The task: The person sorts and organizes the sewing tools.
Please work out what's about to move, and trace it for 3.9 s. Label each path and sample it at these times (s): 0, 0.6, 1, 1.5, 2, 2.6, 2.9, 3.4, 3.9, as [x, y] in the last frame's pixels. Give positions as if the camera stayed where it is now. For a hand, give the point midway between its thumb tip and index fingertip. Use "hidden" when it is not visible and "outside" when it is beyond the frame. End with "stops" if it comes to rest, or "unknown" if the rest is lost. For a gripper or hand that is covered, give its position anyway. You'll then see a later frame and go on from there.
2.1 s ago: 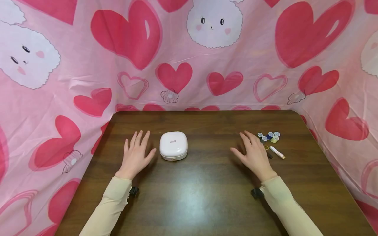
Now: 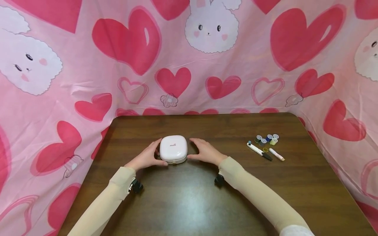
white hinged sewing box: [174, 149] [174, 149] [175, 150] [180, 149] [188, 150] [198, 151] [203, 151] stops
left hand: [163, 152] [165, 151] [166, 152] [171, 151] [179, 152] [190, 153] [195, 153] stops
right hand: [188, 149] [184, 150] [186, 151] [191, 151] [199, 153] [209, 154] [213, 153] [217, 154] [217, 154]

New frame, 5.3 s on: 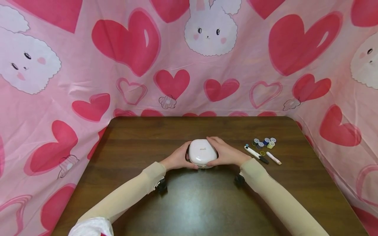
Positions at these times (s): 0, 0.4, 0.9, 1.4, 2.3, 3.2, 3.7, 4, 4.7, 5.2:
right hand: [207, 152] [205, 152] [204, 154] [205, 151] [206, 147] [207, 143] [208, 141] [208, 141] [210, 137] [212, 133]

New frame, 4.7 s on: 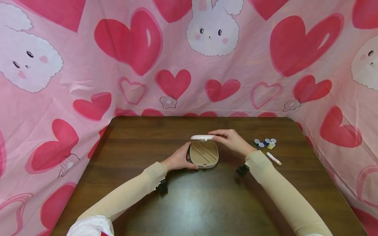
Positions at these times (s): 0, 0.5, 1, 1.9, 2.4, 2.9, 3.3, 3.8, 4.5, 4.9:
right hand: [211, 137] [213, 133] [213, 132] [214, 128] [214, 125] [215, 122] [215, 122] [215, 122] [222, 125] [216, 140]

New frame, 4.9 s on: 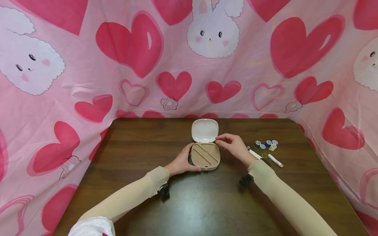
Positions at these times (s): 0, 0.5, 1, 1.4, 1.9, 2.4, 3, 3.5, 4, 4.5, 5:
tan insert tray: [206, 155] [206, 155] [206, 155] [204, 155] [204, 155] [204, 154] [212, 149] [225, 146] [233, 140] [232, 147] [230, 153]
right hand: [217, 141] [214, 153] [210, 158] [209, 161] [211, 161] [211, 159] [219, 153] [232, 151] [239, 145] [239, 152] [237, 157]

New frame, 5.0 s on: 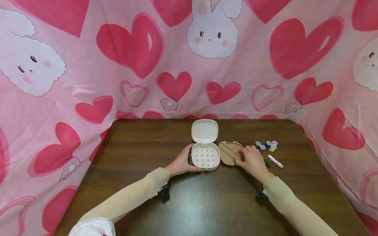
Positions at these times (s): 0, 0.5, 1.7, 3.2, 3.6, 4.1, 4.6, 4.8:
tan insert tray: [230, 153] [230, 155] [228, 142] stops
right hand: [237, 158] [237, 159] [235, 145] [232, 142] [238, 142] [248, 147] [253, 149] [255, 149]

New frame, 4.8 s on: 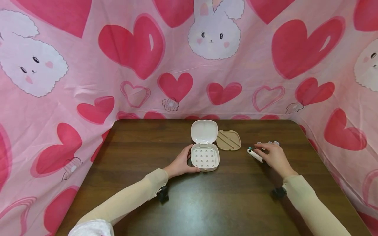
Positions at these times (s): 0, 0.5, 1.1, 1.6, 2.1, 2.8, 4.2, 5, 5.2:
right hand: [256, 149] [266, 147] [283, 147] [284, 145] [279, 144] [278, 145] [285, 148] stops

